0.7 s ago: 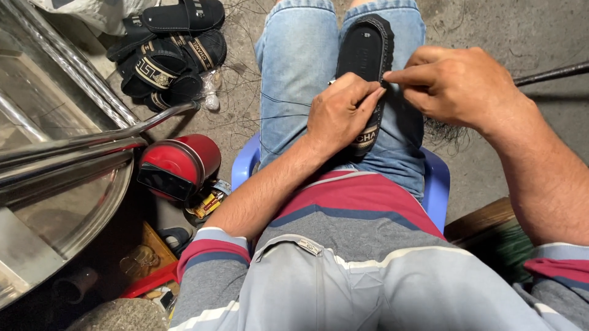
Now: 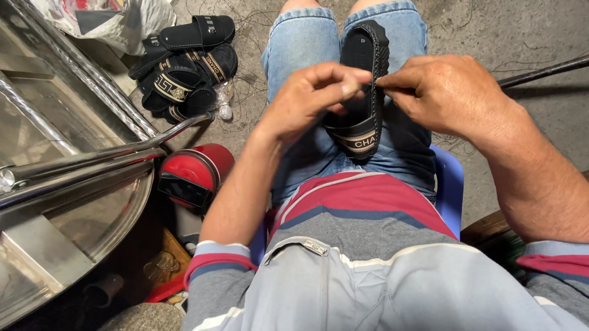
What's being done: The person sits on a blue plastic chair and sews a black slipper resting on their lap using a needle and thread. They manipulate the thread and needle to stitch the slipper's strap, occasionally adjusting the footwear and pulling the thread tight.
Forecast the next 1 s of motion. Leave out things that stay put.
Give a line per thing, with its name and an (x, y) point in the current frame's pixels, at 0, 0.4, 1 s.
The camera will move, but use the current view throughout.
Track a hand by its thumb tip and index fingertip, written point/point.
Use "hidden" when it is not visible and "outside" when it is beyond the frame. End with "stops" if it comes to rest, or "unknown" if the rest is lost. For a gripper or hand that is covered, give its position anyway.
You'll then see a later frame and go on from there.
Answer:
black thread: (370, 84) (379, 82) (389, 80)
left hand: (355, 93)/(360, 91) (357, 96)/(365, 72) (353, 90)/(376, 60)
right hand: (390, 93)/(376, 81) (394, 94)/(379, 82) (403, 82)/(403, 76)

